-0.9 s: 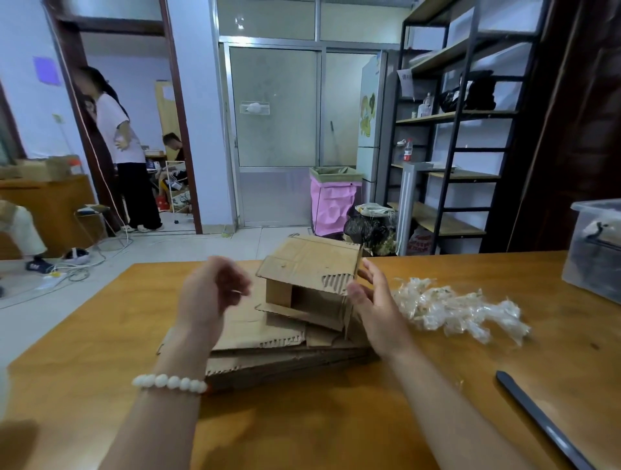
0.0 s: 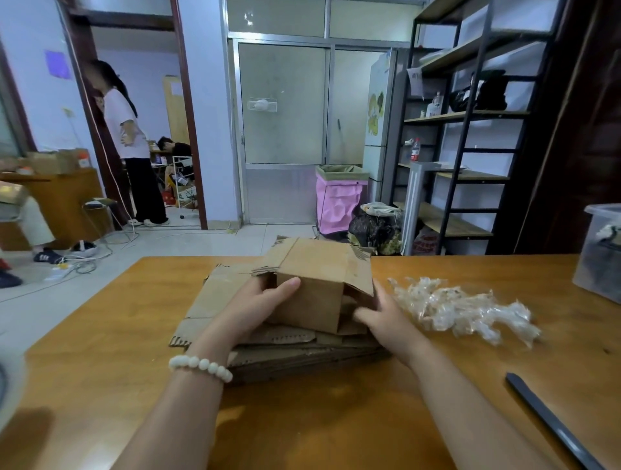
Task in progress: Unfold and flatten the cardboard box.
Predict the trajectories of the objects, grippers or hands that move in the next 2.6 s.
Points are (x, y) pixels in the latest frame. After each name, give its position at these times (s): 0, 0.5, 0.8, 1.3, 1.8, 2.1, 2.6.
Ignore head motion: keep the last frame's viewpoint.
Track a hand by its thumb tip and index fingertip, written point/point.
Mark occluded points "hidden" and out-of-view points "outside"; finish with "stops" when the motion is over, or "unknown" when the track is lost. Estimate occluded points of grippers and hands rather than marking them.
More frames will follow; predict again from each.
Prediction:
small brown cardboard box: (314, 284) (306, 295) (279, 283) (283, 310) (288, 305) (279, 254) (278, 286)
stack of flattened cardboard: (272, 337) (272, 337) (272, 337) (272, 337) (283, 319) (276, 240) (269, 286)
left hand: (300, 277)/(293, 275) (275, 276)/(272, 276) (303, 296)/(312, 289) (246, 293)/(202, 294) (247, 296)/(233, 313) (227, 253)/(196, 233) (226, 271)/(215, 301)
right hand: (346, 308)/(345, 285) (339, 294)/(362, 270) (308, 278)/(324, 260) (304, 305)/(329, 273) (316, 293)/(364, 290) (321, 267)/(379, 224) (322, 276)/(349, 260)

